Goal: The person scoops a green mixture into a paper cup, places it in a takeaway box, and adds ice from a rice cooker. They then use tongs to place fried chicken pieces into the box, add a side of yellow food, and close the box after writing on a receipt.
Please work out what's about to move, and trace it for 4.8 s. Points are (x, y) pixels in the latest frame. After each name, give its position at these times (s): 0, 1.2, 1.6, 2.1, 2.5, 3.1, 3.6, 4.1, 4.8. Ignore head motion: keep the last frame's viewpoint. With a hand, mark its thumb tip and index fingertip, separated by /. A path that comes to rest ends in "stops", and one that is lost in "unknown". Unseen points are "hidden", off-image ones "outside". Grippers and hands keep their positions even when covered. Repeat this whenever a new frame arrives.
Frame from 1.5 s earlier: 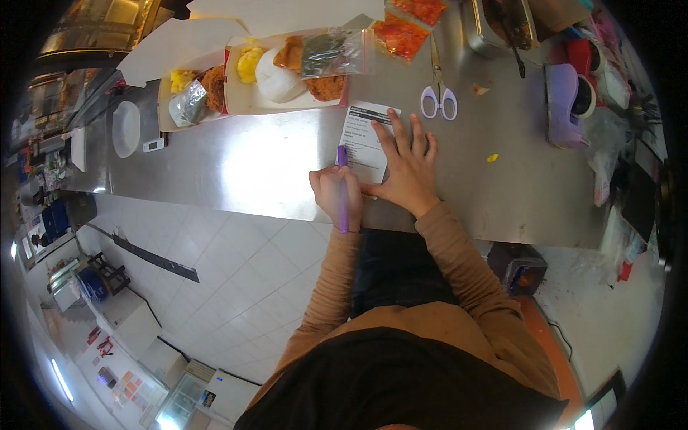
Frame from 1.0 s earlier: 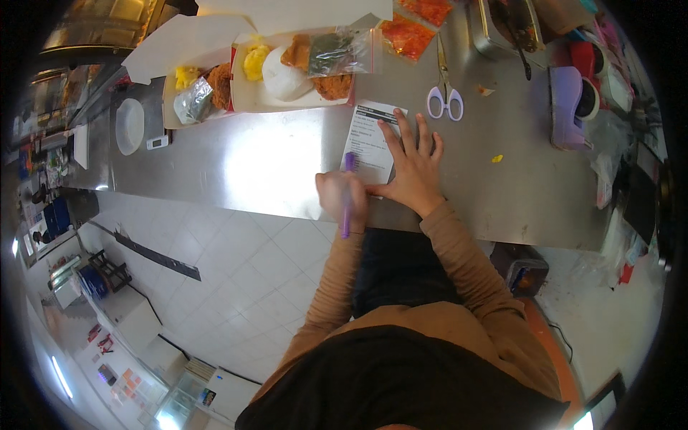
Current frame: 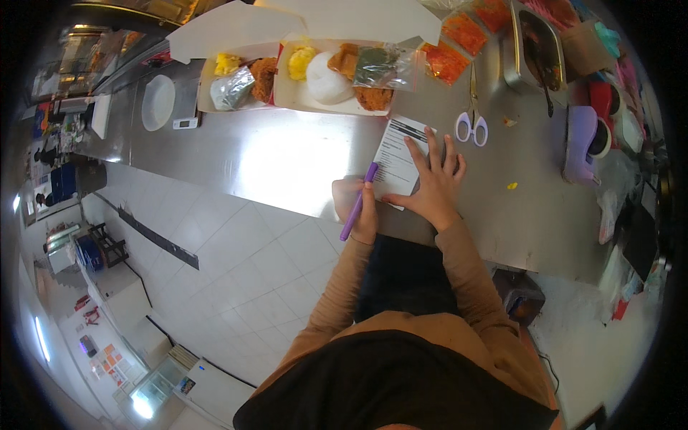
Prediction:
purple pen: (359, 201) (349, 197) (353, 198) (359, 196) (267, 184) (228, 81) (220, 79) (270, 104) (327, 109)
clear zip bag with green contents: (385, 68) (385, 68) (385, 68) (385, 68) (385, 68) (385, 68) (385, 68) (385, 68) (359, 83)
left hand: (366, 183)/(361, 187) (354, 183)/(351, 174) (358, 184)/(354, 176) (364, 181)/(360, 175) (258, 152)/(264, 150) (233, 78)/(237, 72) (221, 76)/(226, 70) (273, 90)/(283, 75) (329, 103)/(338, 98)
right hand: (389, 198)/(408, 140) (387, 200)/(421, 138) (389, 199)/(417, 138) (390, 198)/(419, 137) (393, 197)/(424, 138) (388, 197)/(421, 139) stops

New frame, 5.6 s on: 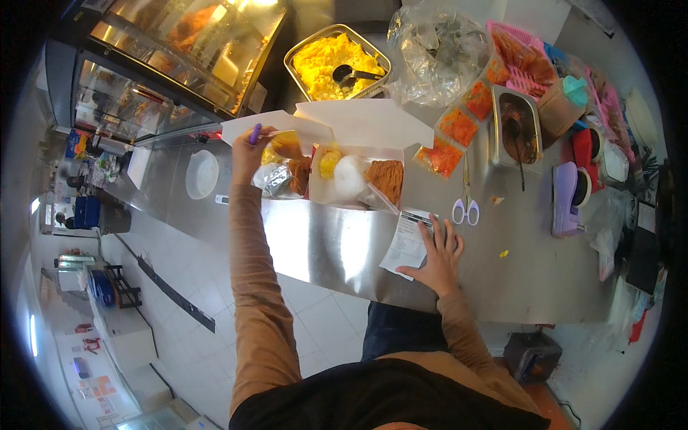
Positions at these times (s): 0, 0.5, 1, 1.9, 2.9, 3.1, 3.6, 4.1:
purple pen: (255, 134) (315, 259) (402, 285) (380, 280) (403, 251) stops
takeaway box with white rice and chicken: (357, 177) (357, 177) (357, 177) (357, 177) (365, 186) (370, 188) (374, 187) (420, 182)
clear zip bag with green contents: (371, 199) (371, 199) (371, 199) (371, 199) (381, 210) (383, 216) (372, 192) (372, 192)
left hand: (270, 137)/(273, 131) (293, 256)/(315, 237) (413, 273)/(409, 274) (390, 266)/(386, 270) (384, 228)/(385, 223) (367, 224)/(367, 213) (336, 124)/(332, 113) (395, 119)/(383, 109)
right hand: (401, 270)/(423, 225) (402, 277)/(422, 222) (414, 264)/(421, 222) (401, 272)/(421, 221) (405, 246)/(432, 201) (406, 227)/(408, 203) (436, 156)/(452, 146) (462, 142)/(477, 132)

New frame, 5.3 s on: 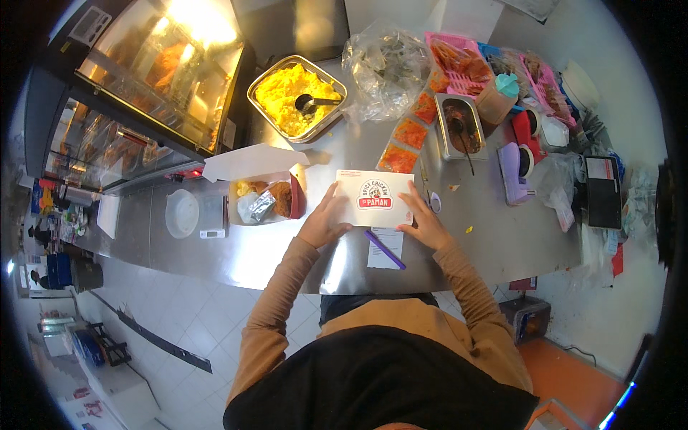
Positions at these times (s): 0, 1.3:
takeaway box with white rice and chicken: (374, 199) (359, 194)
left hand: (350, 225)/(344, 193) (511, 197)/(507, 197)
right hand: (398, 229)/(404, 194) (373, 224)/(373, 204)

